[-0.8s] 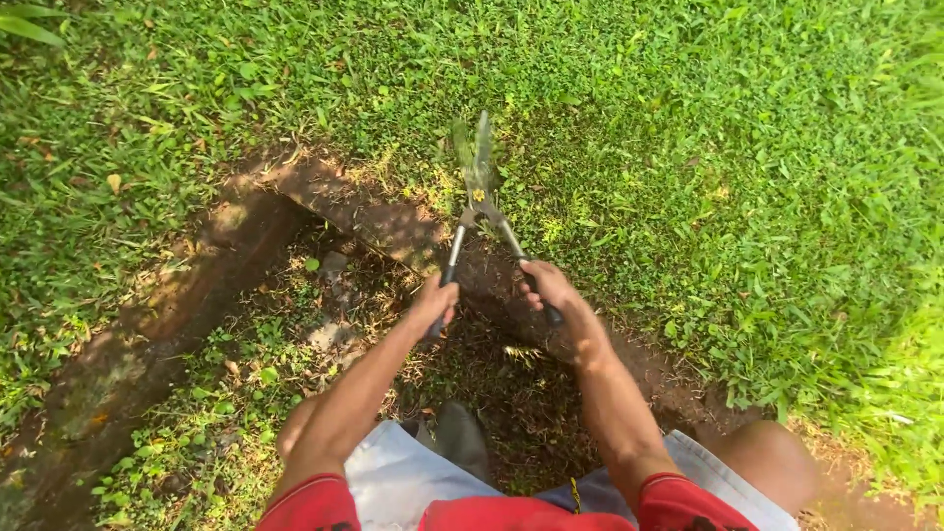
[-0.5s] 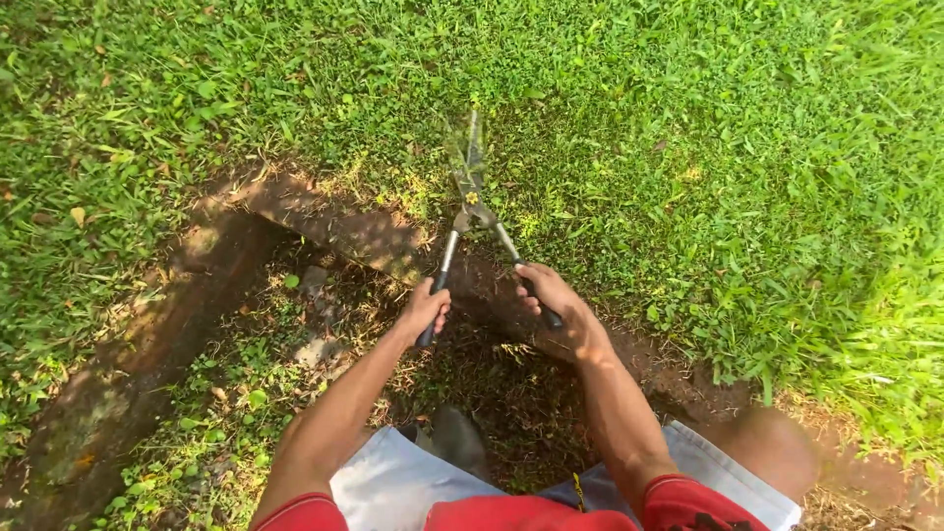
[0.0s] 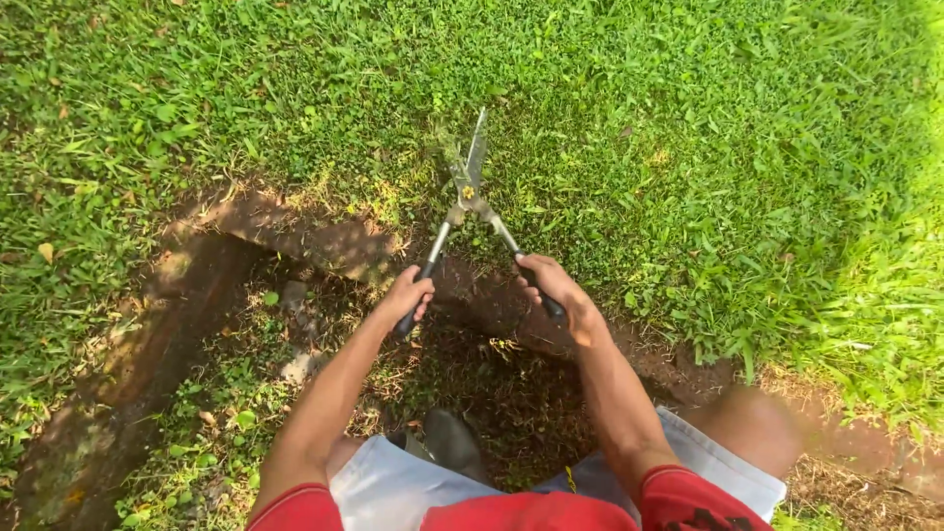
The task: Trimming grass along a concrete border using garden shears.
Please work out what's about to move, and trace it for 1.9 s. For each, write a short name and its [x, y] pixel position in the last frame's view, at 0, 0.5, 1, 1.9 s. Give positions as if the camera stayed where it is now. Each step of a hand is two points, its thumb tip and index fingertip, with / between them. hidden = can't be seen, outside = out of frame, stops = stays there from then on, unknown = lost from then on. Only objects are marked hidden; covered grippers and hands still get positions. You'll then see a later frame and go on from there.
left hand: [431, 287]/[429, 279] [465, 271]/[459, 267] [474, 292]/[465, 288] [487, 297]/[478, 284]
right hand: [516, 256]/[509, 268] [501, 249]/[497, 263] [505, 276]/[502, 286] [517, 283]/[518, 279]

